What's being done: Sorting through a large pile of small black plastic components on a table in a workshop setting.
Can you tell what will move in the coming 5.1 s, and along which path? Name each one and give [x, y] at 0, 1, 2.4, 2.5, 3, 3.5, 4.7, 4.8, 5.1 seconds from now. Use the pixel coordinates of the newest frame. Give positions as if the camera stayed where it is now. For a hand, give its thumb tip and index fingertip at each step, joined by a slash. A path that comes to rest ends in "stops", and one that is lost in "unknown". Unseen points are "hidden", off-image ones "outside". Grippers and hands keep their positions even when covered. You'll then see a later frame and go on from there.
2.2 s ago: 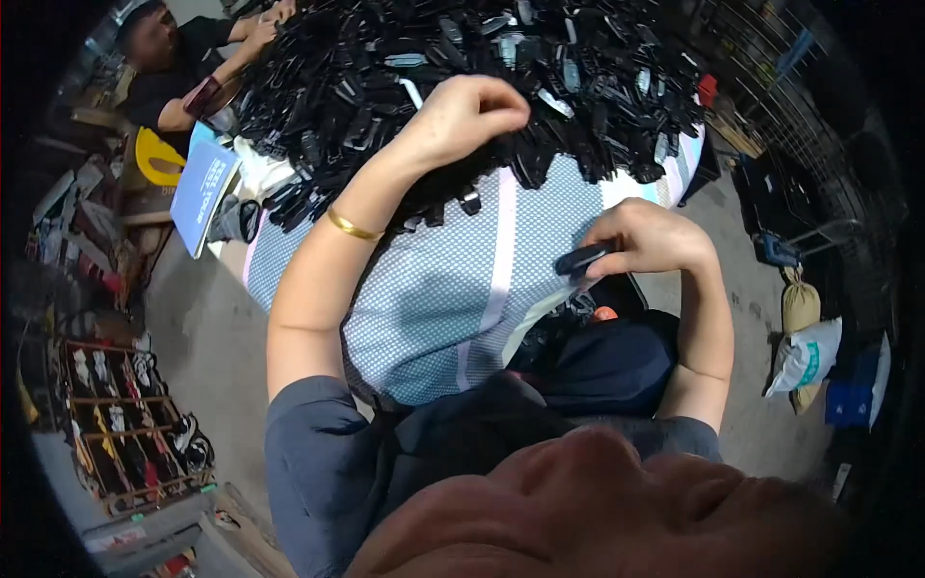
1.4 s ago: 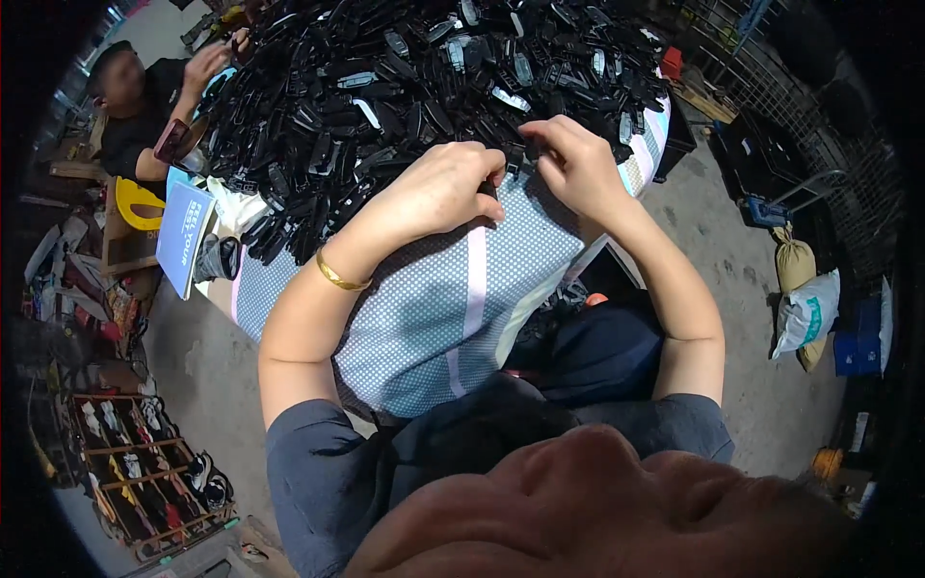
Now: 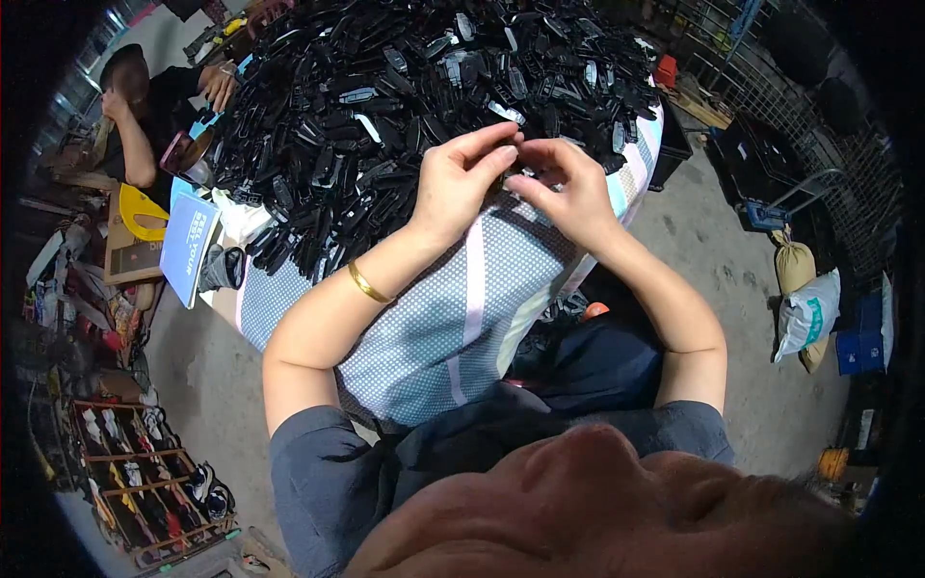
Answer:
black plastic clip: [515, 160] [531, 171] hidden hidden hidden hidden hidden hidden hidden
left hand: [510, 155]/[513, 129] [527, 196]/[534, 149] [497, 141]/[506, 128] [494, 138]/[503, 122] [508, 157]/[504, 130] [506, 151]/[507, 122] [468, 212]/[470, 198] [477, 212]/[480, 197] [474, 168]/[479, 152]
right hand: [516, 181]/[521, 157] [529, 187]/[515, 160] [531, 163]/[530, 133] [533, 159]/[533, 129] [525, 165]/[529, 131] [516, 164]/[526, 135] [510, 218]/[510, 193] [502, 210]/[505, 184] [503, 201]/[503, 179]

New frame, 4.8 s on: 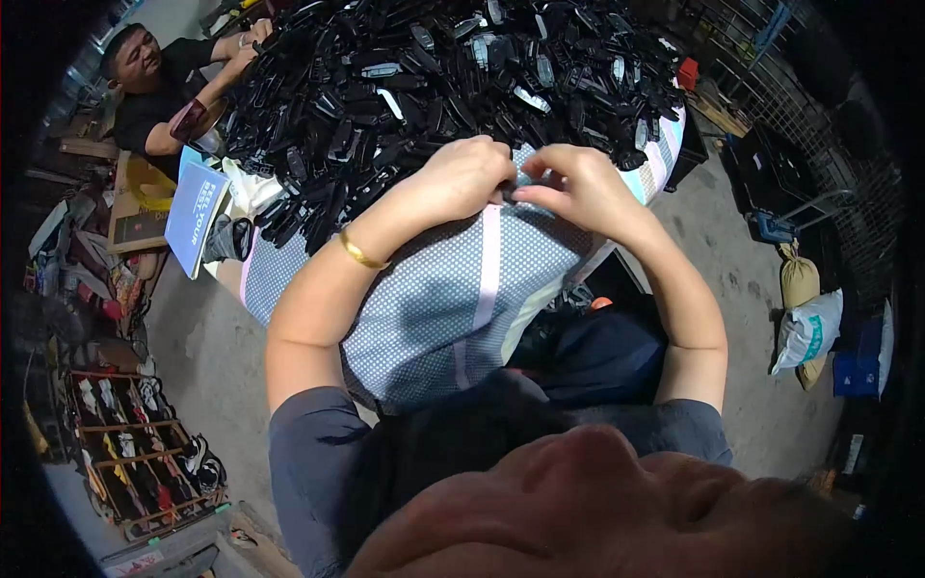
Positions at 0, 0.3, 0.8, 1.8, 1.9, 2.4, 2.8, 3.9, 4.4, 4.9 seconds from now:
black plastic clip: [507, 191] [511, 176] [548, 194] [530, 169] [526, 161] [537, 144] [542, 143] hidden hidden hidden
black plastic clip: hidden hidden hidden hidden hidden hidden hidden [526, 184] [516, 187] [504, 190]
left hand: [495, 196]/[500, 182] [496, 152]/[502, 137] [507, 169]/[504, 166] [520, 184]/[515, 153] [523, 182]/[511, 143] [524, 145]/[532, 129] [534, 144]/[541, 125] [507, 186]/[523, 167] [528, 171]/[534, 149] [534, 142]/[533, 122]
right hand: [522, 197]/[527, 170] [522, 188]/[524, 166] [565, 205]/[567, 186] [537, 170]/[538, 164] [543, 161]/[538, 155] [544, 163]/[551, 141] [539, 166]/[551, 138] [543, 156]/[552, 143] [555, 126]/[558, 116] [572, 136]/[559, 111]

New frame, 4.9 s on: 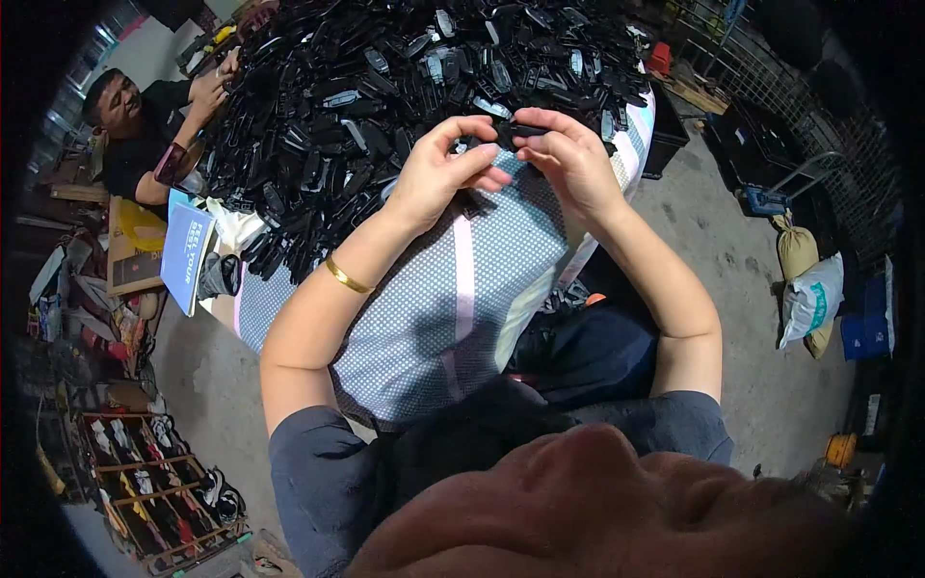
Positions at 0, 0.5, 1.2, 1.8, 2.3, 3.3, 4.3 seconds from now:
black plastic clip: [513, 133] [495, 142] [498, 145] [506, 152] [520, 209] hidden hidden
black plastic clip: [476, 201] [476, 201] [476, 201] [476, 201] [476, 201] [516, 236] [471, 161]
left hand: [493, 150]/[492, 130] [492, 159]/[494, 136] [479, 135]/[488, 106] [492, 154]/[504, 126] [471, 155]/[486, 125] [515, 252]/[525, 228] [482, 176]/[484, 155]
right hand: [531, 138]/[516, 115] [509, 158]/[506, 130] [494, 176]/[491, 152] [501, 177]/[499, 162] [525, 235]/[520, 211] [498, 34]/[506, 11] [500, 150]/[493, 112]

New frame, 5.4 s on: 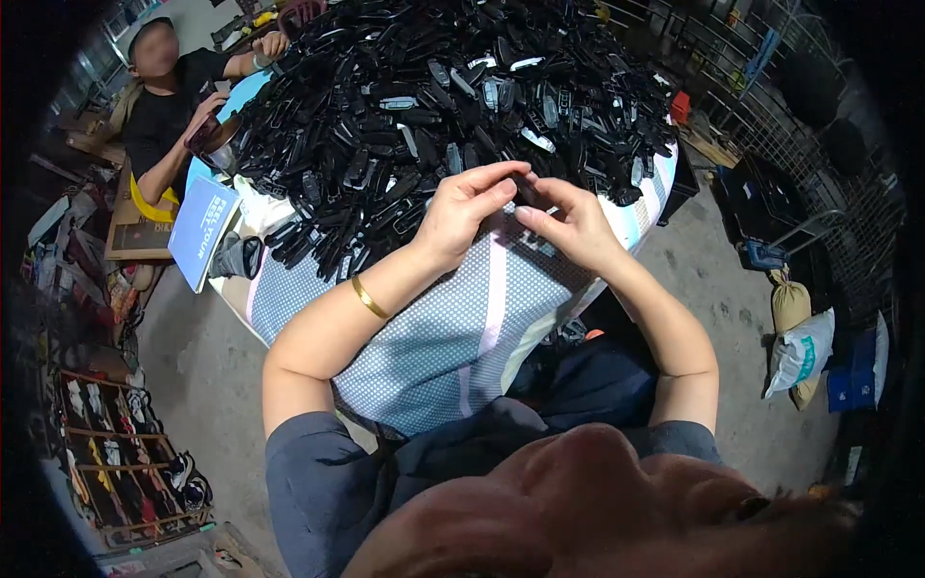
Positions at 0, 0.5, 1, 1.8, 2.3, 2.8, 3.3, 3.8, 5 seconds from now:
black plastic clip: [525, 189] [529, 211] [562, 310] hidden hidden hidden hidden hidden hidden
black plastic clip: hidden hidden hidden hidden hidden hidden [541, 200] [540, 188] [572, 269]
left hand: [507, 186]/[521, 168] [518, 204]/[532, 191] [554, 334]/[573, 302] [542, 365]/[561, 350] [583, 217]/[601, 196] [554, 230]/[556, 224] [539, 223]/[530, 196] [528, 195]/[534, 170] [544, 208]/[553, 190]
right hand: [517, 217]/[523, 195] [517, 235]/[524, 219] [646, 151]/[642, 141] [625, 94]/[617, 80] [605, 94]/[617, 73] [613, 112]/[609, 92] [567, 210]/[557, 181] [554, 211]/[548, 179] [581, 291]/[592, 272]

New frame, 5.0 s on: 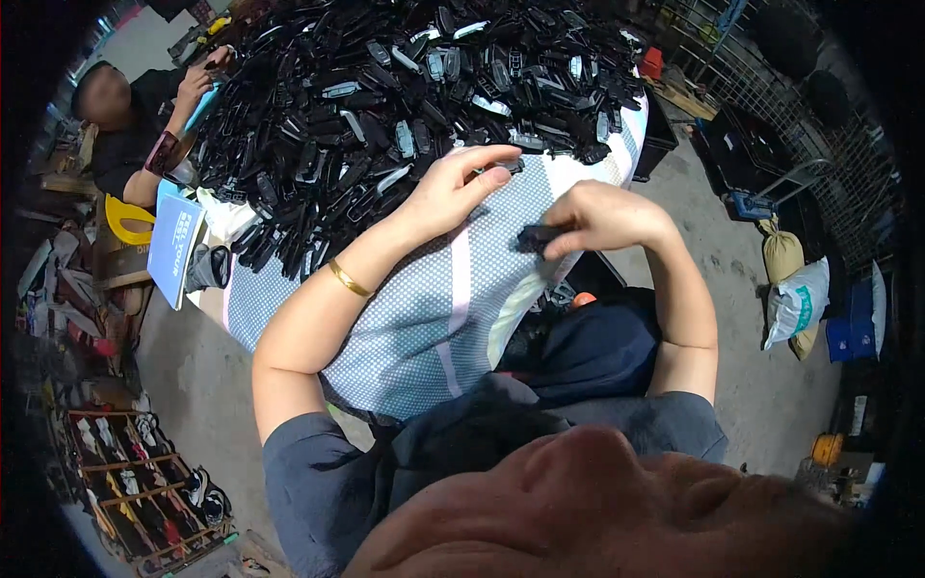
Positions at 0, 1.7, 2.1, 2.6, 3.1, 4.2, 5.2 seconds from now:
black plastic clip: hidden [496, 152] [493, 144] [513, 181] hidden hidden hidden
black plastic clip: hidden hidden hidden hidden [508, 181] [499, 158] hidden
left hand: [503, 175]/[512, 155] [482, 159]/[486, 133] [479, 145]/[489, 128] [498, 167]/[513, 150] [496, 205]/[500, 183] [482, 164]/[486, 138] [519, 210]/[527, 185]
right hand: [552, 258]/[563, 236] [511, 151]/[498, 141] [497, 158]/[501, 135] [523, 212]/[540, 202] [526, 198]/[517, 170] [513, 175]/[507, 148] [535, 165]/[529, 140]

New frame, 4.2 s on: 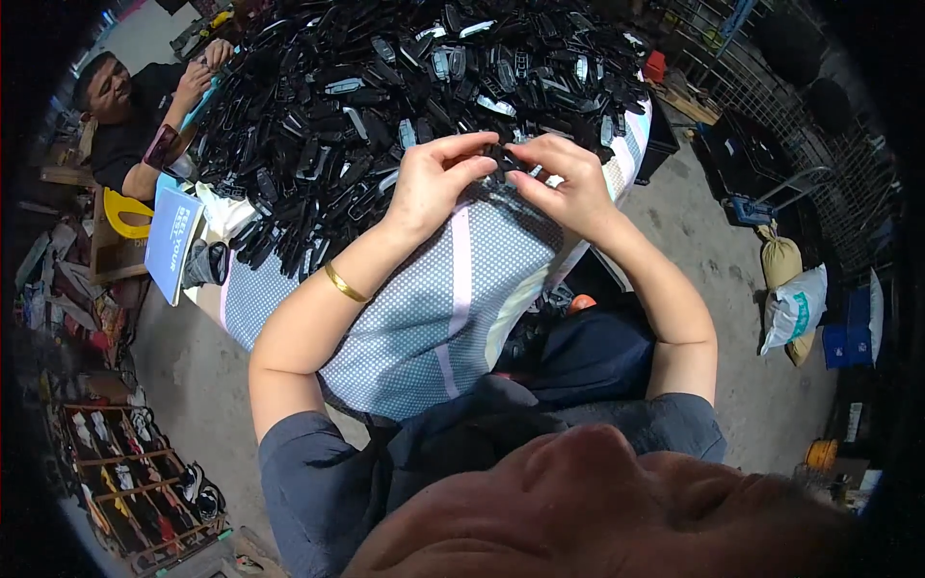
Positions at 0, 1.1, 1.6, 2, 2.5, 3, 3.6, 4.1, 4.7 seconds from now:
black plastic clip: hidden hidden [507, 195] [503, 184] [491, 140] [490, 150] [495, 147] [499, 161] hidden
left hand: [485, 165]/[489, 139] [521, 212]/[529, 187] [501, 204]/[507, 187] [508, 197]/[507, 177] [480, 147]/[478, 118] [464, 128]/[484, 130] [483, 154]/[486, 131] [483, 156]/[498, 140] [474, 187]/[456, 167]
right hand: [515, 177]/[510, 149] [537, 167]/[532, 142] [547, 115]/[534, 101] [556, 43]/[545, 26] [511, 160]/[505, 128] [516, 164]/[506, 136] [507, 168]/[508, 145] [490, 189]/[489, 173] [544, 280]/[544, 256]

